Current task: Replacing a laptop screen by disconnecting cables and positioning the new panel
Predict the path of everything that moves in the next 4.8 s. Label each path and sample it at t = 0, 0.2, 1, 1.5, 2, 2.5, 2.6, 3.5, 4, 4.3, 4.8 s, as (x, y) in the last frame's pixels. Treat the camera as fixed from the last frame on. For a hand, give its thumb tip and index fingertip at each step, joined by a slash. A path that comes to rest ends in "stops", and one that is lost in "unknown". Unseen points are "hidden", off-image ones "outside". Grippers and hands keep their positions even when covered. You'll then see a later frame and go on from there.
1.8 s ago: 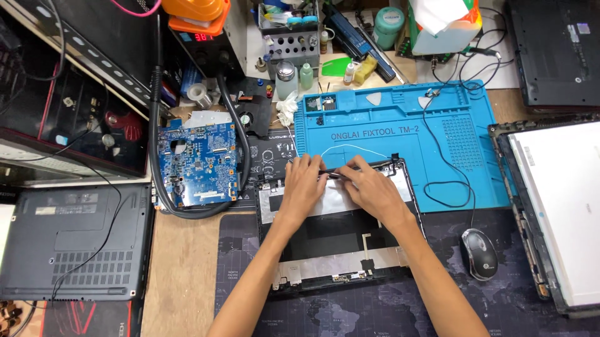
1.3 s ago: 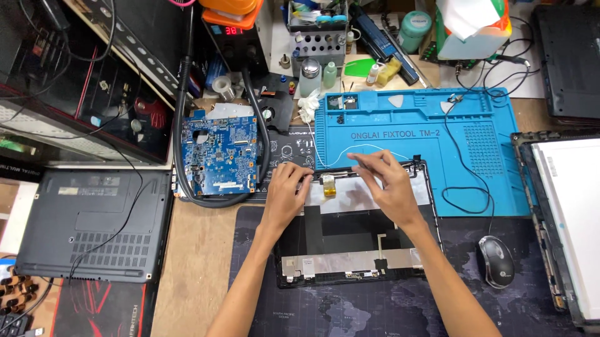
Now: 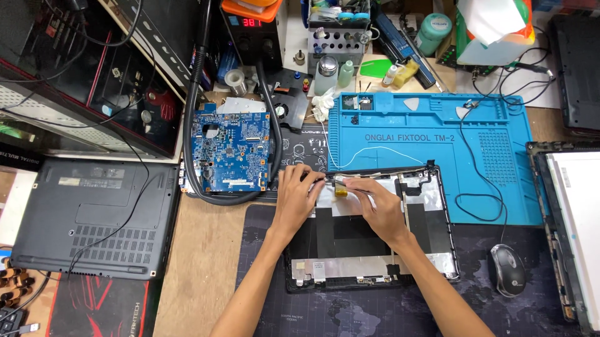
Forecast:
metal tweezers: (351, 187) (351, 187) (351, 185) (350, 184) (350, 184) (350, 184) (350, 184) (422, 156) (406, 170) (436, 166) (444, 164)
left hand: (324, 182)/(323, 179) (324, 182)/(322, 180) (324, 181)/(321, 182) (324, 181)/(321, 182) (323, 181)/(322, 183) (322, 180)/(323, 183) (323, 179)/(323, 182) (331, 182)/(330, 174) (334, 181)/(335, 180) (363, 179)/(364, 177) (384, 177)/(386, 170)
right hand: (351, 186)/(346, 187) (353, 185)/(347, 188) (349, 182)/(343, 184) (349, 182)/(344, 182) (349, 183)/(346, 183) (350, 182)/(348, 183) (350, 182)/(348, 183) (407, 163)/(404, 157) (400, 181)/(395, 174) (424, 170)/(426, 166) (426, 170)/(440, 157)

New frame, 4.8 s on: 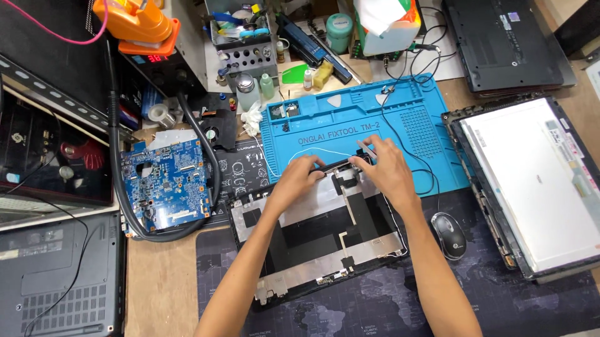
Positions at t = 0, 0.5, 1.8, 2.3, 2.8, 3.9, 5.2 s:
black laptop lid with silver foil lining: (319, 227) (314, 236) (319, 240) (314, 245) (320, 254) stops
metal tweezers: (367, 151) (358, 154) (359, 152) (356, 153) (309, 181) (325, 177) (301, 185)
left hand: (322, 175)/(324, 167) (310, 180)/(312, 174) (307, 166)/(305, 165) (277, 182)/(280, 175) (273, 194)/(269, 196) (273, 212)/(269, 205) (273, 240)/(271, 240)
right hand: (353, 161)/(364, 145) (348, 163)/(355, 151) (349, 157)/(351, 156) (347, 157)/(348, 155) (297, 187)/(301, 182) (313, 181)/(314, 171) (289, 187)/(291, 186)

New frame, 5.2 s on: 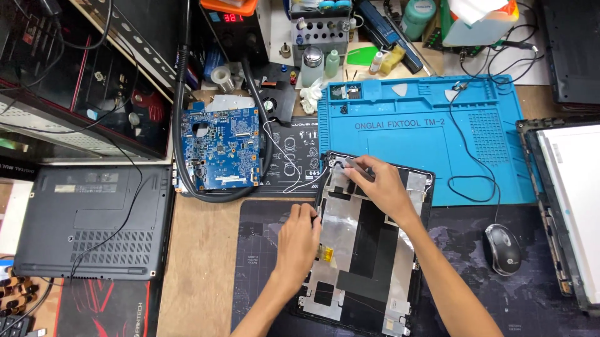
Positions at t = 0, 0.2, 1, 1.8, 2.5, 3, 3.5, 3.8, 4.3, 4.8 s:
black laptop lid with silver foil lining: (366, 243) (366, 244) (351, 213) (351, 215) (355, 215) (380, 193) (386, 194) (391, 183) (387, 188) (384, 193)
metal tweezers: (357, 169) (362, 168) (412, 163) (410, 164) (430, 222) (438, 162) (458, 156) (469, 154) (455, 151) (449, 152)
left hand: (318, 220)/(315, 219) (318, 217)/(316, 212) (328, 168)/(325, 160) (322, 165)/(321, 171) (310, 165)/(317, 163) (318, 181)/(326, 170) (324, 199)/(327, 164) (295, 180)/(284, 143) (286, 175)/(290, 157) (303, 157)/(314, 143)
right hand: (346, 170)/(346, 169) (352, 171)/(356, 164) (395, 165)/(397, 155) (396, 163)/(399, 154) (417, 221)/(427, 210) (422, 163)/(437, 157) (443, 155)/(441, 156) (454, 152)/(452, 155) (443, 149)/(441, 154) (437, 156)/(441, 167)

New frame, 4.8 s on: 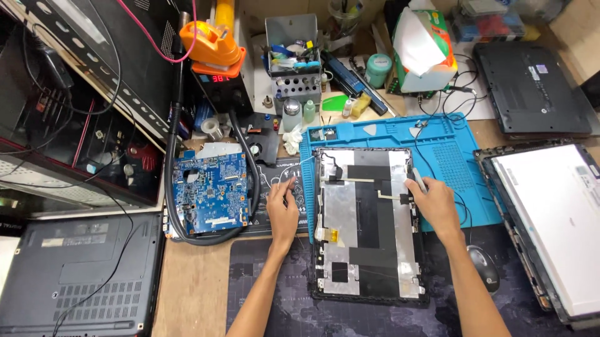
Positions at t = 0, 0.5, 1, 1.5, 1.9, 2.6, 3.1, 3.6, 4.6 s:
metal tweezers: (419, 180) (419, 166) (330, 147) (325, 132) (312, 122) (312, 89) hidden hidden hidden
right hand: (409, 184)/(415, 194) (412, 163)/(417, 170) (344, 144)/(338, 146) (323, 137)/(324, 129) (309, 113)/(314, 113) (301, 81)/(297, 79) (301, 82)/(302, 84) (303, 87)/(298, 86) (325, 156)/(328, 136)

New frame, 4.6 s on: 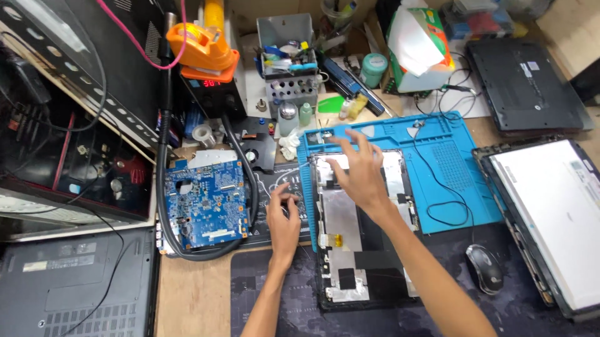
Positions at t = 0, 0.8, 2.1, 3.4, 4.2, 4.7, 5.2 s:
black laptop lid with silver foil lining: (363, 226) (375, 225) (361, 213) stops
white-backed LCD panel: (555, 223) (555, 223) (555, 223) (545, 221) (567, 237) (518, 219) (407, 208)
left hand: (291, 202)/(290, 186) (325, 225)/(307, 201) (479, 252)/(490, 242) (515, 246)/(510, 223) (507, 245)/(510, 220) (511, 209)/(522, 214) (429, 203)/(416, 193)
right hand: (327, 162)/(329, 141) (407, 207)/(411, 202) (539, 196)/(596, 180) outside outside (582, 169)/(576, 174) (476, 183)/(475, 165)

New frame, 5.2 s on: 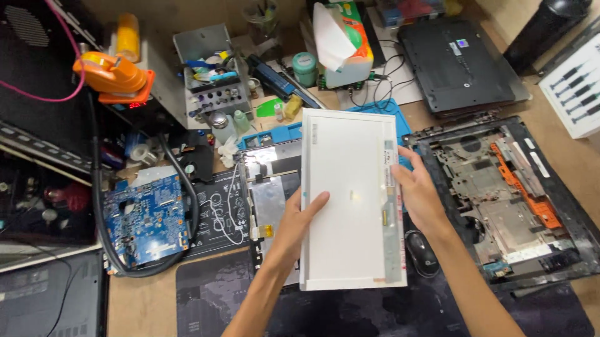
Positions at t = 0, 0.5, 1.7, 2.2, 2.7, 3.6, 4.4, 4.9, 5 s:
white-backed LCD panel: (352, 198) (195, 215) (165, 237) (164, 244) (188, 260) (165, 240) stops
left hand: (333, 193)/(328, 184) (179, 215)/(175, 208) (142, 239)/(145, 235) (137, 248)/(140, 242) (153, 262)/(160, 256) (133, 236)/(113, 230) (226, 261)/(225, 251) (254, 256)/(253, 253) (255, 256)/(252, 254)
right hand: (392, 168)/(394, 149) (294, 217)/(288, 207) (261, 222)/(265, 221) (261, 246)/(257, 244) (260, 229)/(250, 228) (207, 227)/(209, 205) (248, 234)/(243, 235) (255, 238)/(252, 243) (256, 238)/(254, 243)

